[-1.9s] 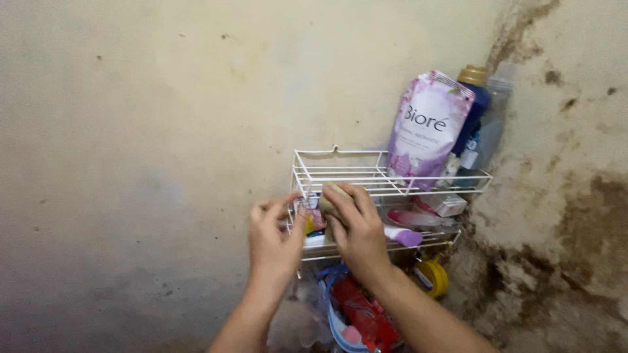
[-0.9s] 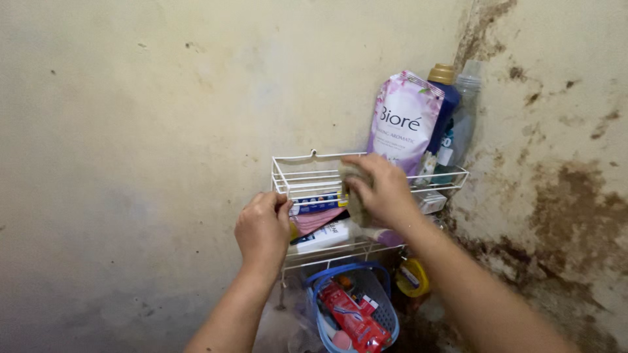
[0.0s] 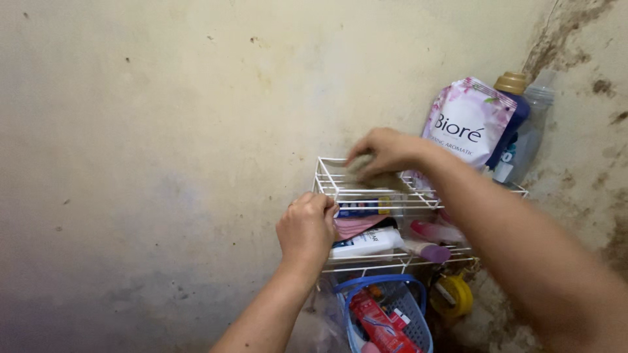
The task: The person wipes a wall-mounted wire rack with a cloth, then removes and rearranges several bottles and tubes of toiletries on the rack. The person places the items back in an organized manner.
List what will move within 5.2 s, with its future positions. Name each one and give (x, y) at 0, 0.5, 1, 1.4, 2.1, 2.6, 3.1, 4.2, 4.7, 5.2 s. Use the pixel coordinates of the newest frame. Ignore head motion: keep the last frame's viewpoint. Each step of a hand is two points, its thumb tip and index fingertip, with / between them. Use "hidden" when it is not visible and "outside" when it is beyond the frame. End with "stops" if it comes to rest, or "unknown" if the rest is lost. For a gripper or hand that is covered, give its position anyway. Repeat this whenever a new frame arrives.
olive-beige cleaning cloth: (377, 178) (378, 178) (385, 185) (348, 189) (363, 194) (370, 178) (390, 178) (405, 192) (385, 194) (404, 176)
right hand: (362, 181)/(349, 167) (369, 184)/(360, 166) (377, 187)/(368, 177) (343, 189)/(331, 177) (352, 194)/(341, 182) (364, 182)/(349, 168) (376, 182)/(371, 165) (396, 197)/(384, 188) (366, 203)/(357, 194) (391, 180)/(382, 164)

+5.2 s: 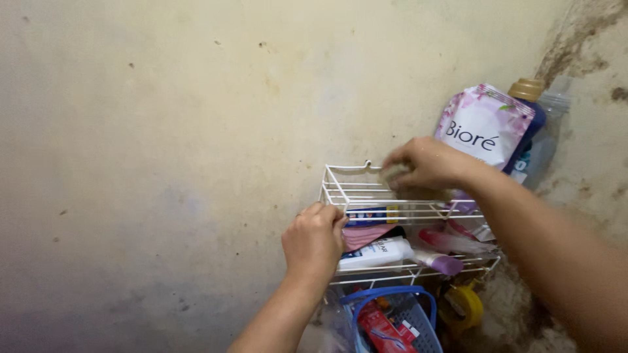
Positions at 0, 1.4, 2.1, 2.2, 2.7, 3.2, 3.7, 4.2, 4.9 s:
olive-beige cleaning cloth: (408, 184) (373, 198) (396, 188) (377, 186) (393, 199) (396, 202) (377, 197) (414, 203) (403, 190)
right hand: (395, 189)/(385, 172) (360, 198)/(357, 185) (397, 189)/(391, 183) (367, 190)/(363, 174) (387, 199)/(376, 190) (382, 203)/(368, 193) (365, 203)/(353, 190) (410, 208)/(392, 204) (394, 190)/(388, 184)

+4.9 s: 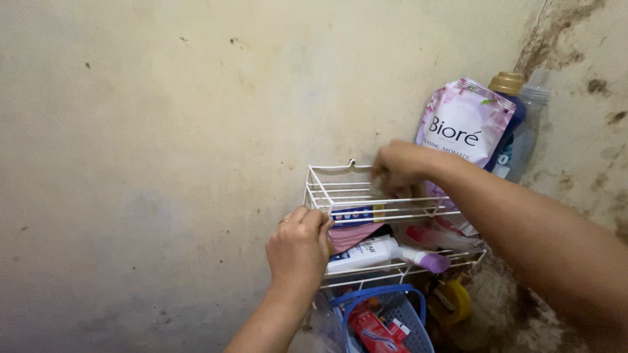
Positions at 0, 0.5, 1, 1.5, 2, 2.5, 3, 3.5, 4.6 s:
olive-beige cleaning cloth: (392, 188) (395, 188) (355, 208) (433, 212) (501, 199) (415, 212) (320, 226) (277, 181) (314, 218)
left hand: (329, 223)/(323, 224) (328, 222)/(323, 223) (324, 220)/(320, 221) (324, 222)/(318, 222) (316, 224)/(312, 228) (323, 223)/(318, 226) (304, 208)/(305, 204) (291, 173)/(261, 156) (316, 221)/(309, 207)
right hand: (384, 188)/(378, 182) (388, 193)/(377, 184) (350, 209)/(344, 186) (435, 218)/(434, 190) (501, 204)/(509, 185) (414, 210)/(415, 190) (321, 219)/(335, 194) (376, 180)/(368, 179) (374, 183)/(373, 190)

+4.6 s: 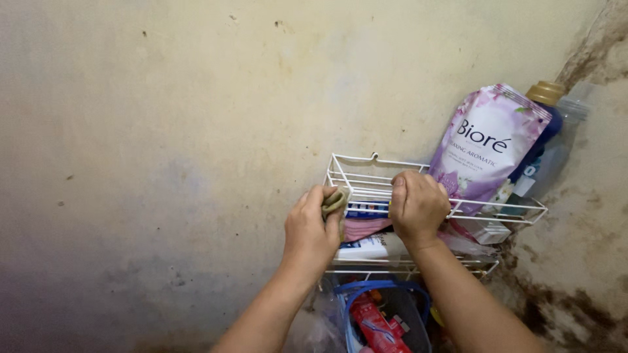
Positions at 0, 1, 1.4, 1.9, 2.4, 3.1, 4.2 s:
olive-beige cleaning cloth: (335, 205) (410, 226) (461, 219) (427, 222) (494, 213) (437, 223) (381, 224)
left hand: (337, 208)/(332, 194) (344, 202)/(338, 203) (343, 204)/(336, 205) (341, 203)/(333, 204) (336, 206)/(328, 206) (340, 203)/(333, 205) (346, 205)/(337, 207)
right hand: (398, 178)/(396, 185) (412, 227)/(417, 206) (461, 203)/(476, 195) (438, 213)/(438, 194) (494, 211)/(505, 201) (443, 199)/(455, 196) (383, 211)/(387, 196)

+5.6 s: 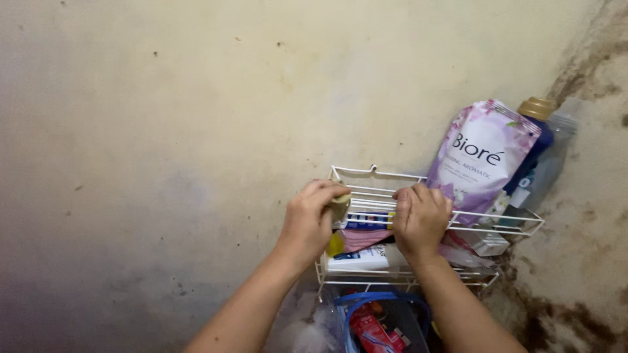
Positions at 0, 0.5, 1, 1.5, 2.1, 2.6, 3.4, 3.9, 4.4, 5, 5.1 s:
olive-beige cleaning cloth: (339, 207) (329, 210) (319, 226) (300, 238) (347, 201) (418, 230) (435, 254) (352, 251) (442, 199) (391, 199) (419, 193)
left hand: (326, 206)/(341, 188) (318, 219)/(331, 200) (316, 244)/(324, 229) (299, 239)/(291, 221) (339, 213)/(336, 202) (348, 214)/(345, 212) (347, 213)/(341, 214) (342, 212)/(339, 209) (344, 217)/(341, 215) stops
right hand: (401, 194)/(396, 200) (402, 191)/(396, 198) (401, 191)/(394, 199) (394, 204)/(394, 189) (351, 212)/(352, 184) (426, 216)/(425, 199) (442, 235)/(449, 219) (360, 241)/(364, 213) (432, 169)/(440, 153) (366, 193)/(365, 183) (394, 180)/(397, 170)

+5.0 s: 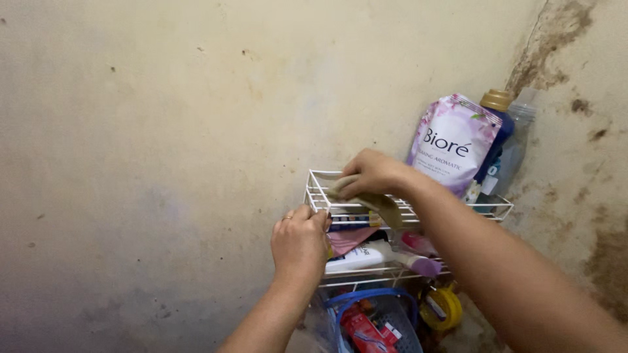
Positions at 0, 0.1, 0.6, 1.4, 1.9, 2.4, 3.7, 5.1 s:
olive-beige cleaning cloth: (371, 200) (396, 192) (339, 201) (392, 207) (392, 220) (382, 236) (414, 229) (411, 235)
right hand: (347, 196)/(344, 186) (371, 181)/(374, 172) (327, 201)/(330, 194) (392, 206)/(374, 208) (381, 215)/(375, 200) (383, 220)/(373, 197) (421, 211)/(428, 188) (418, 239)/(421, 219)

